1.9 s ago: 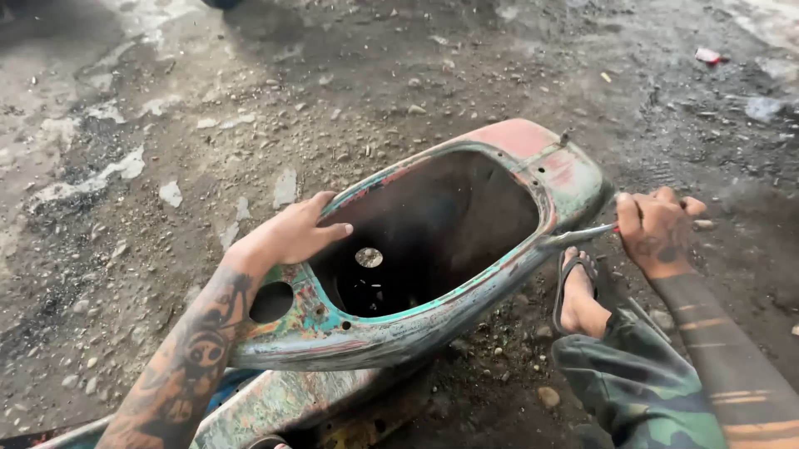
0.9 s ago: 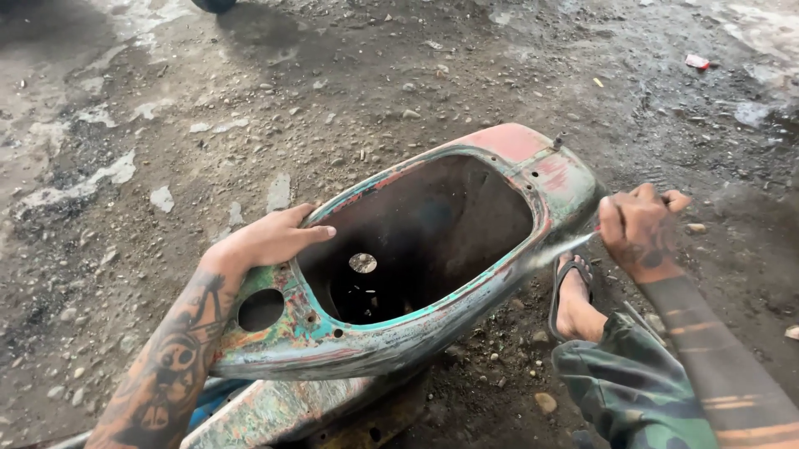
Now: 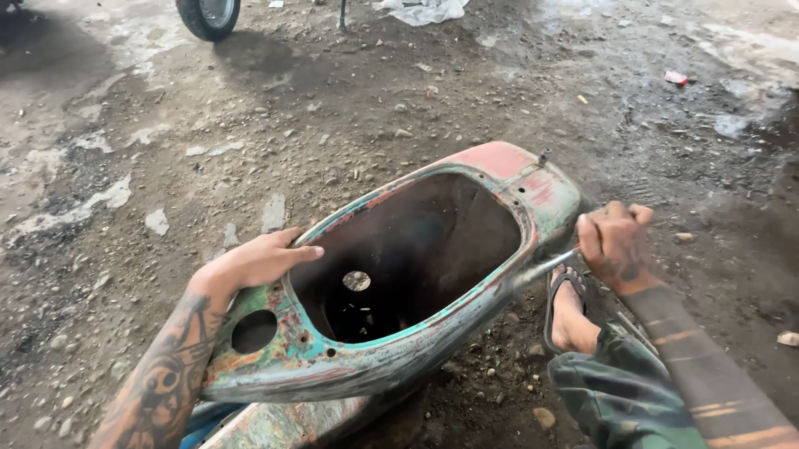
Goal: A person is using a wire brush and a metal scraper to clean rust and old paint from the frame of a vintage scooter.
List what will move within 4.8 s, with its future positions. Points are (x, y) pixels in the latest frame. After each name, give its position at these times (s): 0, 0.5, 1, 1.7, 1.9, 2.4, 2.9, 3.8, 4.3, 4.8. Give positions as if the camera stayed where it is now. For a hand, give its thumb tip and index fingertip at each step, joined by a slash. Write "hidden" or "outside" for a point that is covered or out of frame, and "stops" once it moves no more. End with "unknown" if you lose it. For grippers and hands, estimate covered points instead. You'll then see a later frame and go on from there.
wire brush with red handle: (559, 258) (586, 240) (566, 248) (570, 239) (565, 249) (566, 238) (568, 238) (590, 218) (583, 229) (585, 225)
left hand: (319, 250)/(300, 228) (317, 251)/(296, 230) (318, 246)/(303, 243) (319, 245)/(302, 246) (320, 246)/(299, 243) (317, 245)/(301, 245) (316, 246)/(300, 243) (318, 250)/(298, 238) stops
right hand: (584, 220)/(583, 246) (612, 219)/(606, 230) (588, 224)/(589, 220) (600, 234)/(600, 218) (589, 235)/(586, 219) (595, 228)/(594, 218) (598, 210)/(597, 233) (613, 205)/(607, 249) (609, 204)/(603, 248) (611, 210)/(610, 244)

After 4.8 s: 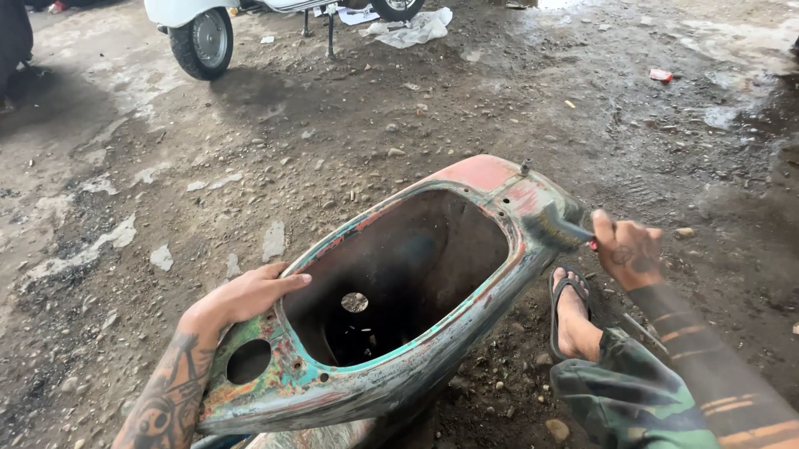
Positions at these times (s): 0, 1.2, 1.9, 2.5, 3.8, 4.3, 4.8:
wire brush with red handle: (573, 231) (572, 234) (570, 238) (574, 232) (561, 236) (537, 260) (559, 233)
left hand: (307, 276)/(285, 265) (304, 277)/(291, 276) (308, 278)/(285, 264) (304, 276)/(290, 271) (299, 279)/(287, 283) stops
right hand: (596, 214)/(599, 247) (591, 213)/(596, 252) (597, 219)/(596, 238) (600, 217)/(603, 255) (582, 223)/(596, 257) (564, 236)/(577, 273) (582, 216)/(593, 255)

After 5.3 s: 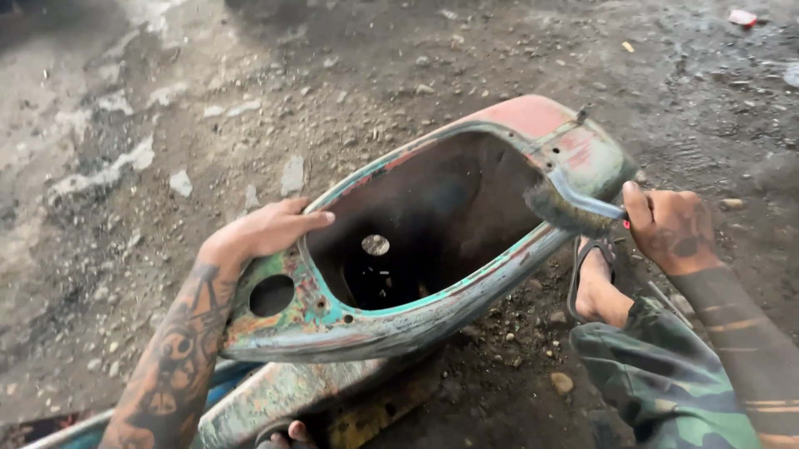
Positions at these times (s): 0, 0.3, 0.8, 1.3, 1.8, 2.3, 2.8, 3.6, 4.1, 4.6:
wire brush with red handle: (597, 208) (606, 201) (606, 197) (607, 195) (594, 199) (607, 192) (567, 215) (579, 203) (577, 198) (552, 227)
left hand: (331, 216)/(312, 203) (332, 217)/(315, 207) (332, 215)/(313, 202) (332, 216)/(313, 199) (333, 216)/(310, 198) (331, 216)/(308, 197) (332, 218)/(311, 198) (336, 218)/(291, 247) (336, 216)/(286, 246) (338, 216)/(300, 250)
right hand: (629, 189)/(643, 230) (647, 197)/(646, 180) (642, 171)/(647, 213) (640, 181)/(648, 201) (635, 173)/(638, 217) (649, 171)/(644, 214) (603, 193)/(610, 231) (614, 180)/(613, 213) (612, 179)/(617, 215) (581, 195)/(604, 221)

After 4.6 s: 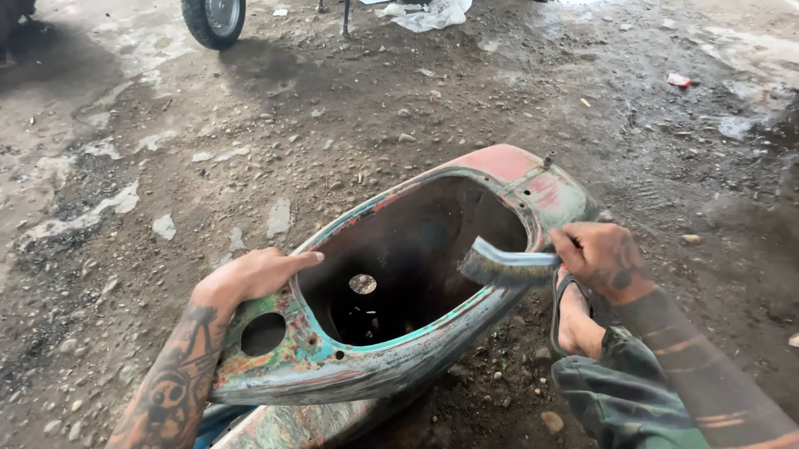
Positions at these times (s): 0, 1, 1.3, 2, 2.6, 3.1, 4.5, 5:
wire brush with red handle: (526, 262) (549, 240) (559, 232) (548, 238) (558, 234) (542, 245) (523, 392) (599, 327)
left hand: (325, 255)/(288, 290) (319, 257)/(291, 282) (319, 256)/(293, 279) (322, 258)/(300, 266) (325, 257)/(303, 269) (326, 260)/(306, 273) (306, 249)/(268, 258) (302, 256)/(277, 274)
right hand: (549, 232)/(571, 255) (581, 221)/(587, 249) (591, 214)/(593, 243) (574, 221)/(585, 251) (587, 216)/(596, 246) (574, 226)/(580, 257) (545, 390)/(540, 414) (592, 347)/(599, 335)

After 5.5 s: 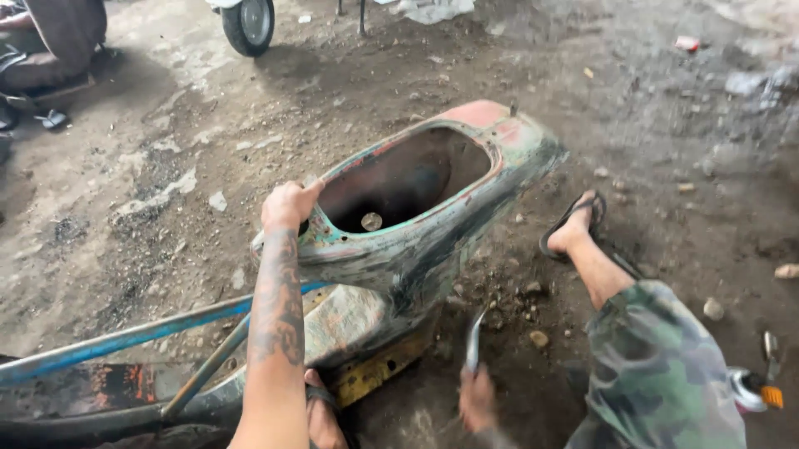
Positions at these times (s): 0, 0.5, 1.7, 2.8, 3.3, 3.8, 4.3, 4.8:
wire brush with red handle: (472, 353) (439, 316) (425, 381) (501, 258) (480, 305) (464, 349) (410, 387) (556, 197)
right hand: (467, 364)/(465, 372) (429, 337)/(436, 324) (429, 404)/(436, 411) (487, 272)/(478, 281) (463, 319)/(456, 328) (460, 361)/(455, 369) (416, 401)/(424, 402) (534, 208)/(519, 219)

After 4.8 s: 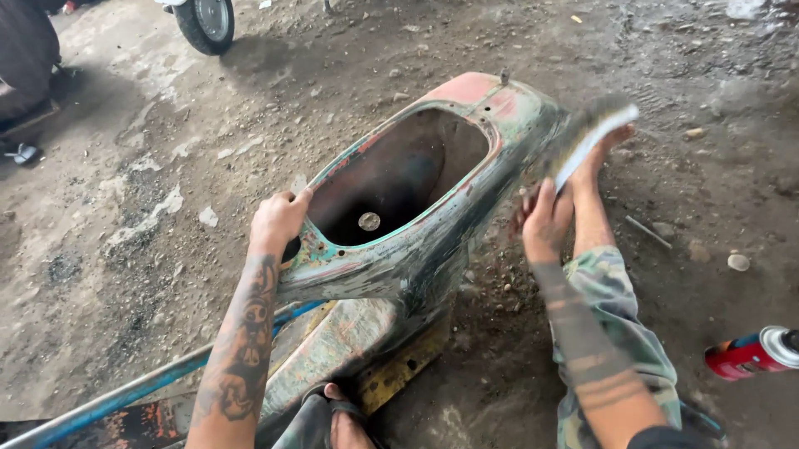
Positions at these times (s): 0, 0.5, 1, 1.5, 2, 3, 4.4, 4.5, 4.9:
wire brush with red handle: (572, 162) (483, 279) (548, 162) (483, 347) (505, 221) (472, 319) (470, 350) (483, 310) (554, 147)
left hand: (311, 189)/(302, 209) (323, 186)/(310, 204) (318, 187)/(306, 203) (319, 191)/(306, 207) (323, 193)/(311, 205) stops
right hand: (549, 178)/(533, 191) (476, 292)/(470, 298) (539, 180)/(536, 180) (596, 105)/(636, 131) (494, 240)/(481, 232) (469, 338)/(463, 351) (600, 107)/(632, 127) (615, 102)/(632, 121) (531, 172)/(540, 155)

